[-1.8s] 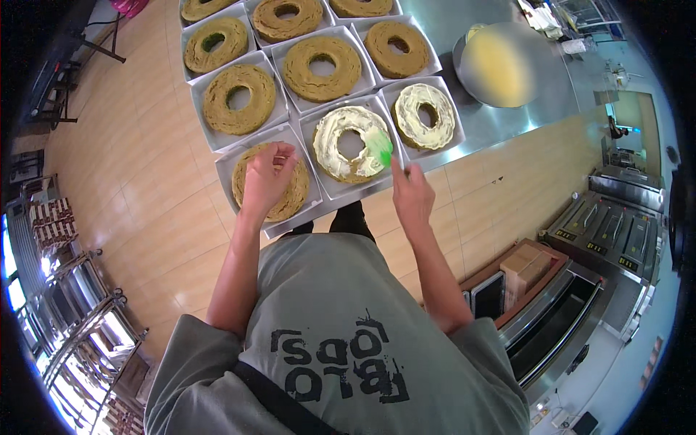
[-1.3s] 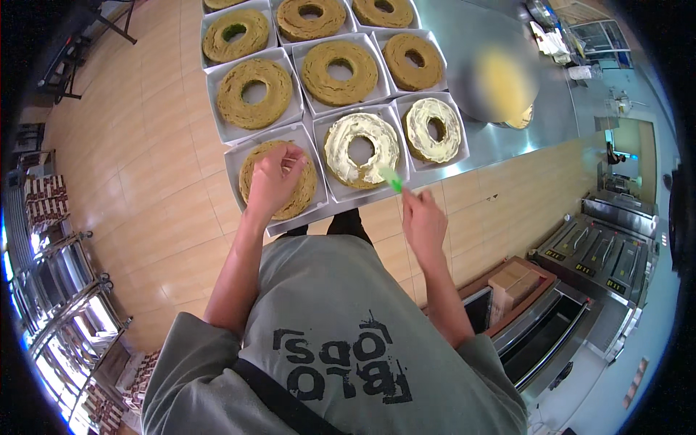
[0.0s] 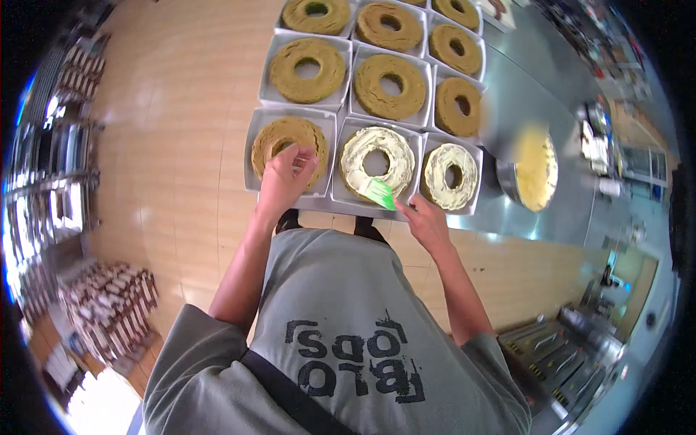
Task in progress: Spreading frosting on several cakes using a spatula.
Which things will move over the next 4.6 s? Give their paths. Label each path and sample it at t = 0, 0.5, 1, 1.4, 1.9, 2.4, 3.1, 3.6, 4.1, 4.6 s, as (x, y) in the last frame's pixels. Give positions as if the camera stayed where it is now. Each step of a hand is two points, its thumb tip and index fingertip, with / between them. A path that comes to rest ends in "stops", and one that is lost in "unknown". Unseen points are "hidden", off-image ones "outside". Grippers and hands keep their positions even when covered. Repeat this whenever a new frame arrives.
green plastic spatula: (389, 202) (401, 193) (396, 178) (372, 156) (385, 152) (404, 186) (410, 180) (423, 176) (408, 204) (388, 206)
left hand: (313, 162)/(312, 157) (336, 203)/(333, 208) (344, 200)/(341, 206) (344, 199)/(339, 205) (343, 198)/(338, 204) (342, 198)/(337, 205) (339, 197)/(337, 203) (335, 207)/(333, 212) (301, 154)/(300, 156) (278, 142)/(278, 144)
right hand: (409, 209)/(401, 200) (419, 192)/(406, 189) (411, 172)/(397, 175) (391, 154)/(379, 153) (399, 160)/(390, 154) (423, 187)/(412, 185) (425, 175)/(413, 173) (438, 184)/(430, 177) (418, 218)/(416, 203) (375, 229)/(385, 219)

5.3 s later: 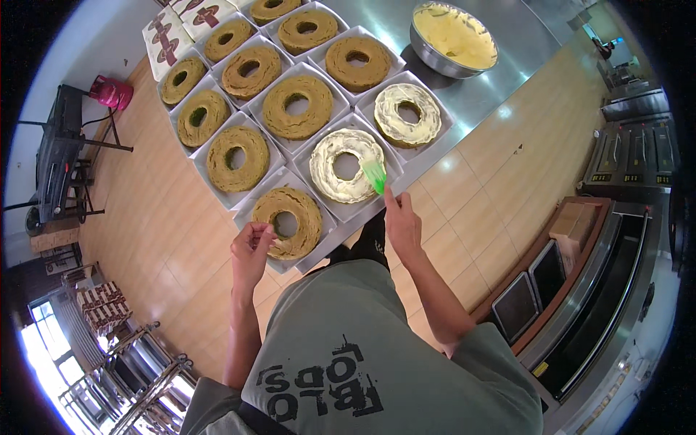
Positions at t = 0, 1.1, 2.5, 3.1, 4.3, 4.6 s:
green plastic spatula: (380, 185) (436, 122) (439, 38) (311, 185) (292, 222) (312, 202)
left hand: (271, 228)/(272, 227) (297, 179)/(289, 173) (408, 71)/(397, 59) (262, 253)/(253, 247) (266, 245)/(261, 233) (268, 244)/(261, 232)
right hand: (391, 200)/(389, 178) (446, 155)/(444, 133) (453, 45)/(444, 42) (333, 186)/(318, 180) (316, 223)/(297, 216) (334, 215)/(318, 203)

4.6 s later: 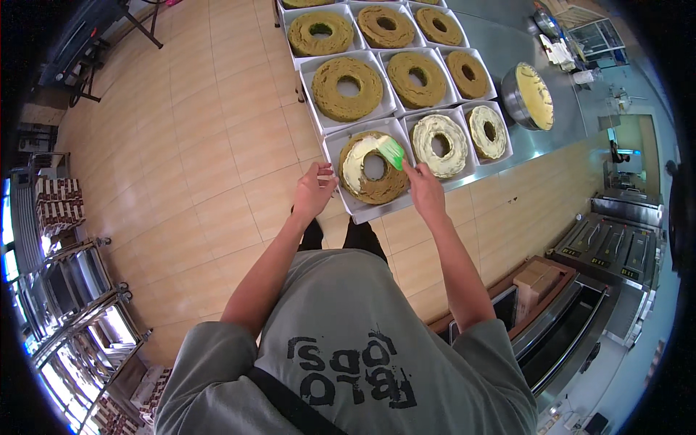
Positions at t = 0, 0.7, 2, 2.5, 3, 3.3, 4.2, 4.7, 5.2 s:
green plastic spatula: (398, 160) (362, 185) (510, 84) (533, 101) (415, 158) (414, 176) (417, 166) (419, 165) (407, 160)
left hand: (334, 181)/(329, 167) (333, 182)/(328, 167) (300, 210)/(304, 210) (309, 213)/(311, 210) (331, 196)/(332, 197) (332, 194)/(332, 197) (336, 199)/(332, 197) (347, 203)/(331, 201) (362, 207)/(338, 201)
right hand: (413, 179)/(404, 163) (376, 210)/(373, 191) (516, 92)/(514, 93) (538, 110)/(532, 106) (436, 164)/(425, 155) (432, 181)/(421, 173) (434, 158)/(420, 159) (439, 169)/(427, 162) (419, 149)/(408, 149)

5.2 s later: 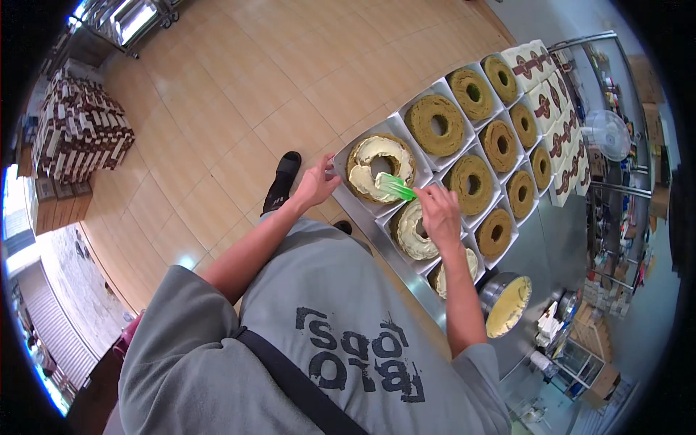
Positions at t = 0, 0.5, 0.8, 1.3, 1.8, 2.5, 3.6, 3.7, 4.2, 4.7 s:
green plastic spatula: (405, 192) (373, 165) (377, 156) (389, 158) (415, 168) (393, 172) (357, 168) (376, 177) (381, 164) (390, 183)
left hand: (337, 180)/(333, 157) (338, 181)/(337, 158) (340, 182)/(338, 157) (340, 183)/(339, 158) (337, 184)/(337, 159) (346, 154)/(358, 137) (360, 125)/(373, 126) (356, 120)/(369, 123) (371, 120)/(376, 124) (371, 127)/(377, 127)
right hand: (419, 198)/(415, 188) (388, 155)/(381, 152) (393, 145)/(387, 143) (409, 155)/(400, 149) (426, 182)/(423, 171) (393, 194)/(397, 183) (343, 181)/(357, 177) (355, 183)/(369, 182) (356, 176)/(374, 174) (361, 188)/(377, 189)

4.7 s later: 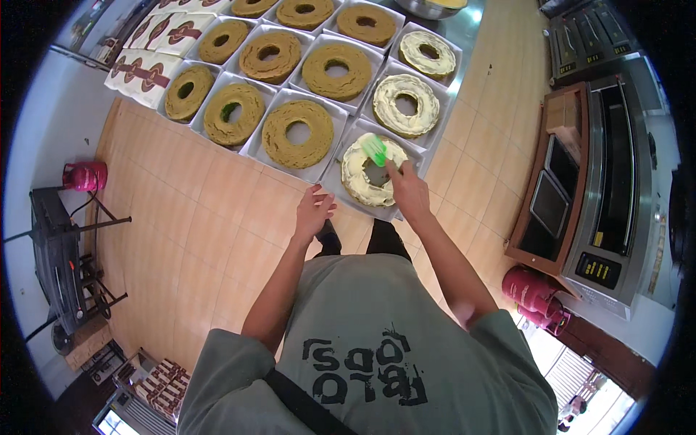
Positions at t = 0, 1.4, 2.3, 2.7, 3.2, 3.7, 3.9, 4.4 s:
green plastic spatula: (380, 158) (393, 213) (424, 190) (428, 171) (409, 166) (394, 161) (382, 166) (408, 152)
right hand: (397, 183)/(391, 168) (410, 226)/(401, 212) (443, 197)/(428, 193) (444, 171)/(429, 171) (437, 166)/(424, 164) (423, 157)/(408, 155) (403, 157)/(397, 157) (431, 153)/(416, 153)

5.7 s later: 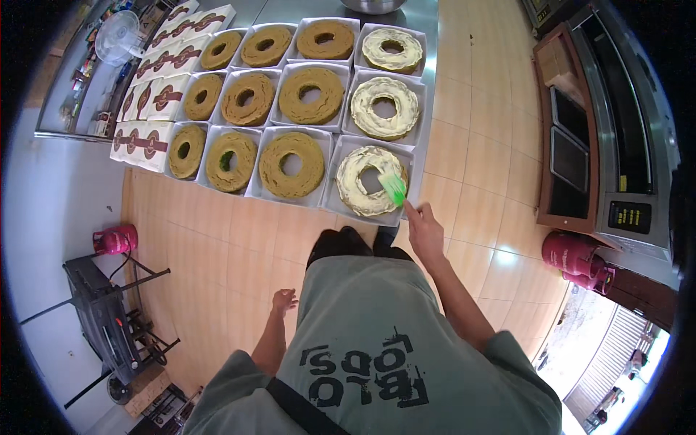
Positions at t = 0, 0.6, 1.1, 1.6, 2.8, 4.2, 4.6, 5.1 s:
green plastic spatula: (399, 197) (382, 200) (373, 188) (354, 204) (375, 231) (396, 227) (390, 212) (372, 201)
left hand: (290, 285)/(292, 287) (301, 222)/(302, 223) (308, 192)/(311, 192) (309, 170)/(313, 171) (314, 192)/(319, 191) (345, 221)/(350, 230) (344, 218)/(349, 226) (346, 217)/(352, 223)
right hand: (412, 219)/(404, 203) (392, 225)/(386, 208) (377, 216)/(376, 199) (361, 232)/(363, 215) (374, 251)/(377, 246) (414, 241)/(412, 231) (410, 221)/(404, 209) (392, 199)/(383, 191)

